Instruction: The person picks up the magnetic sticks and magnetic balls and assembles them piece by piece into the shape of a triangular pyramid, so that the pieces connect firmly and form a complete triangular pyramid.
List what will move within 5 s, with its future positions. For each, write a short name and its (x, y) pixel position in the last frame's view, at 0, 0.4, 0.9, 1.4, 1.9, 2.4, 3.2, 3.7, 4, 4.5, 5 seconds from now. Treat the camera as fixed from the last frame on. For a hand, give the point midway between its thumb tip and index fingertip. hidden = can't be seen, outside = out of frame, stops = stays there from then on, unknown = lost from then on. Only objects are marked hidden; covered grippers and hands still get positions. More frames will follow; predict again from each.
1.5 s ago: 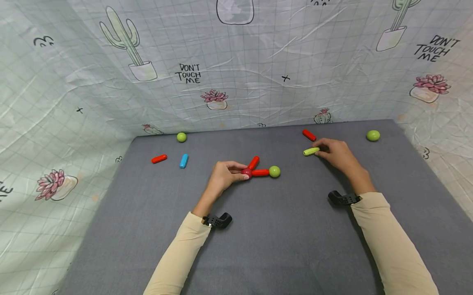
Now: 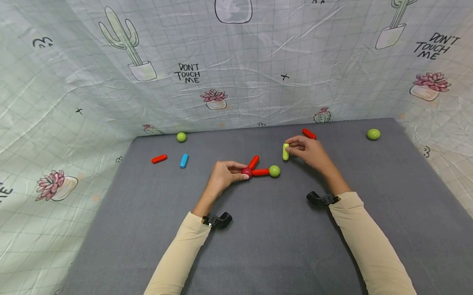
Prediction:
yellow-green magnetic stick: (285, 152) (279, 153) (274, 155) (270, 157) stops
right hand: (284, 147) (276, 148) (272, 150) (267, 153) (271, 156) (271, 164) (271, 164) unknown

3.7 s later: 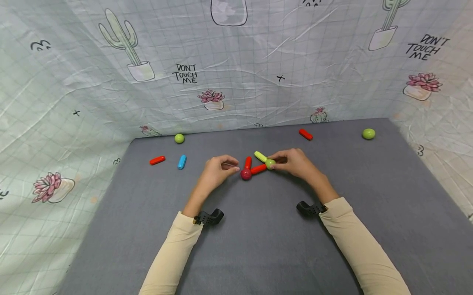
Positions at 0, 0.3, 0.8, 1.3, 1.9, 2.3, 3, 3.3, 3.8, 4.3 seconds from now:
green magnetic ball: (180, 138) (180, 138) (180, 138) (180, 138) (180, 139) (179, 138) (195, 134) (199, 135) (203, 142) (219, 153)
left hand: (238, 167) (247, 173) (246, 167) (243, 165) (179, 138) (175, 135) (194, 132) (198, 133) (203, 140) (220, 153)

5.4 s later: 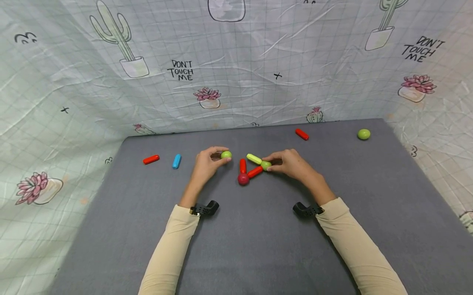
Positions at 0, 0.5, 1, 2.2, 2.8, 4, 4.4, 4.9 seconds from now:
green magnetic ball: (226, 156) (231, 153) (234, 152) (243, 153) stops
blue magnetic stick: (177, 161) (177, 161) (177, 161) (177, 161) (177, 161) (176, 158) (185, 157) (207, 148)
left hand: (228, 155) (233, 151) (234, 149) (241, 152) (241, 152) (177, 154) (184, 155) (206, 147)

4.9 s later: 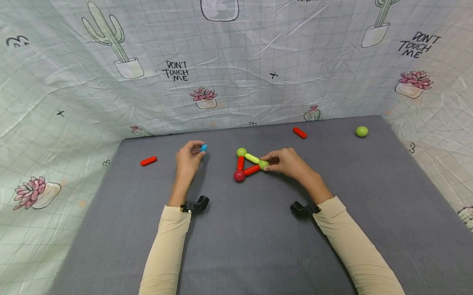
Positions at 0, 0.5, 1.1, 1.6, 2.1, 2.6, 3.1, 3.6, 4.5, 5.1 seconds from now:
blue magnetic stick: (204, 148) (228, 142) (236, 142) (240, 146) (243, 149) (242, 151) (241, 154) stops
left hand: (203, 148) (227, 142) (235, 143) (240, 145) (243, 149) (238, 148) (237, 157) stops
right hand: (261, 165) (262, 165) (262, 165) (262, 165) (262, 165) (262, 165) (262, 164) (262, 163) (296, 129) (297, 132)

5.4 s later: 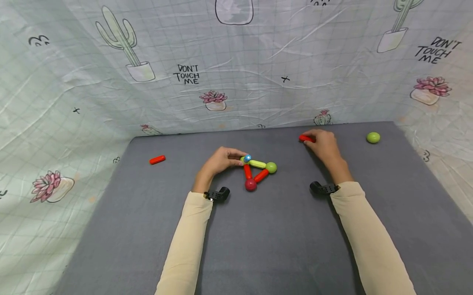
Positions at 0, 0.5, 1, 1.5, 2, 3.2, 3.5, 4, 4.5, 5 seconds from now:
red magnetic stick: (305, 138) (299, 145) (289, 149) (289, 156) (286, 160) (274, 160) (272, 160) (271, 159) (270, 161) (267, 162)
right hand: (304, 138) (298, 144) (289, 149) (288, 159) (286, 162) (273, 163) (272, 163) (270, 162) (268, 164) (265, 164)

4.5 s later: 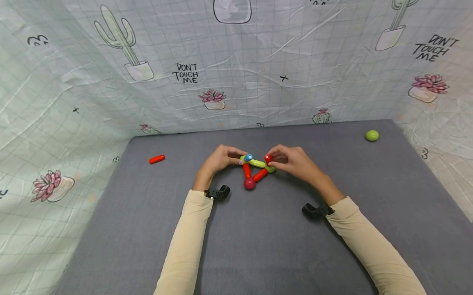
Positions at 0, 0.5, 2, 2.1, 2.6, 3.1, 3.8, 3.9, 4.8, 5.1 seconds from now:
left hand: (244, 160) (244, 160) (245, 160) (245, 160) (245, 161) (225, 151) (146, 156) (146, 157) (153, 157) (155, 159)

